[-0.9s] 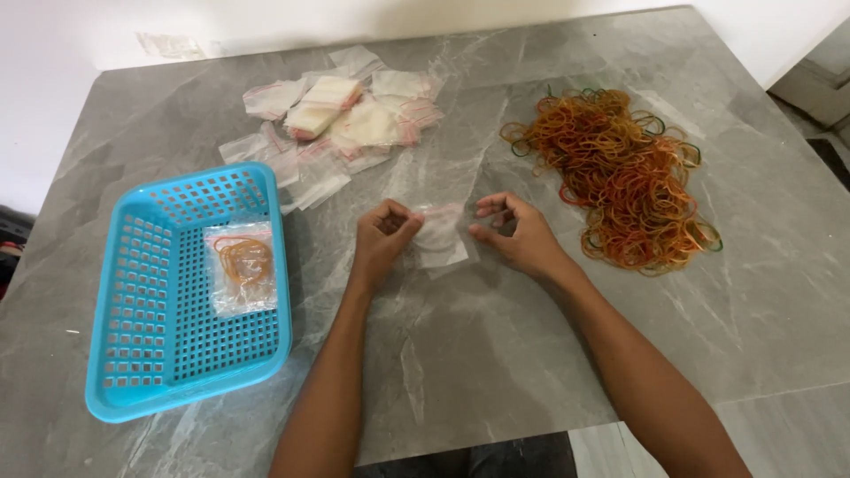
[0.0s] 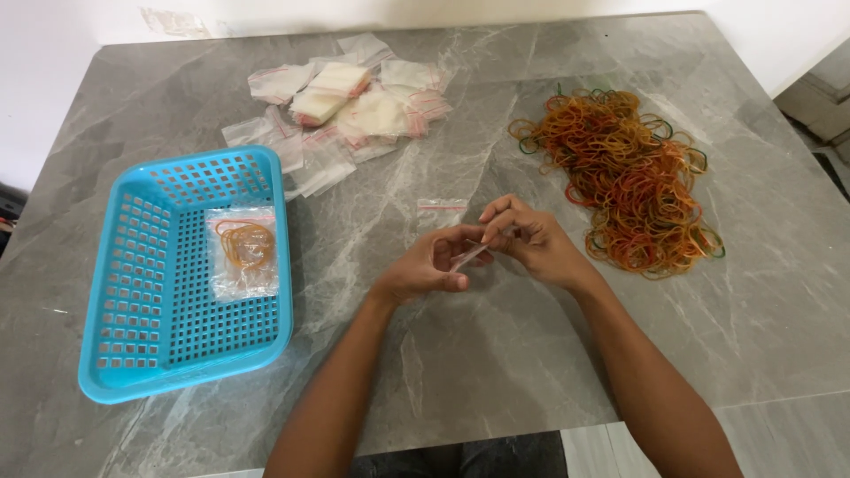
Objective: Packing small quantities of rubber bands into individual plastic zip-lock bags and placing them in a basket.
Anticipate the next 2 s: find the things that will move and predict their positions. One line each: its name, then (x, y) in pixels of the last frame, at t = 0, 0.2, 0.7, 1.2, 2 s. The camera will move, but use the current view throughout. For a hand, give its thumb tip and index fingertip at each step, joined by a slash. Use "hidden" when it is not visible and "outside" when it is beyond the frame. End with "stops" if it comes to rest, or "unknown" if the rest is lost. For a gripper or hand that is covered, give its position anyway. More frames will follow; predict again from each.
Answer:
left hand: (475, 288)/(497, 231) (474, 294)/(495, 232) (485, 297)/(492, 233) (497, 282)/(483, 216) (496, 282)/(486, 224)

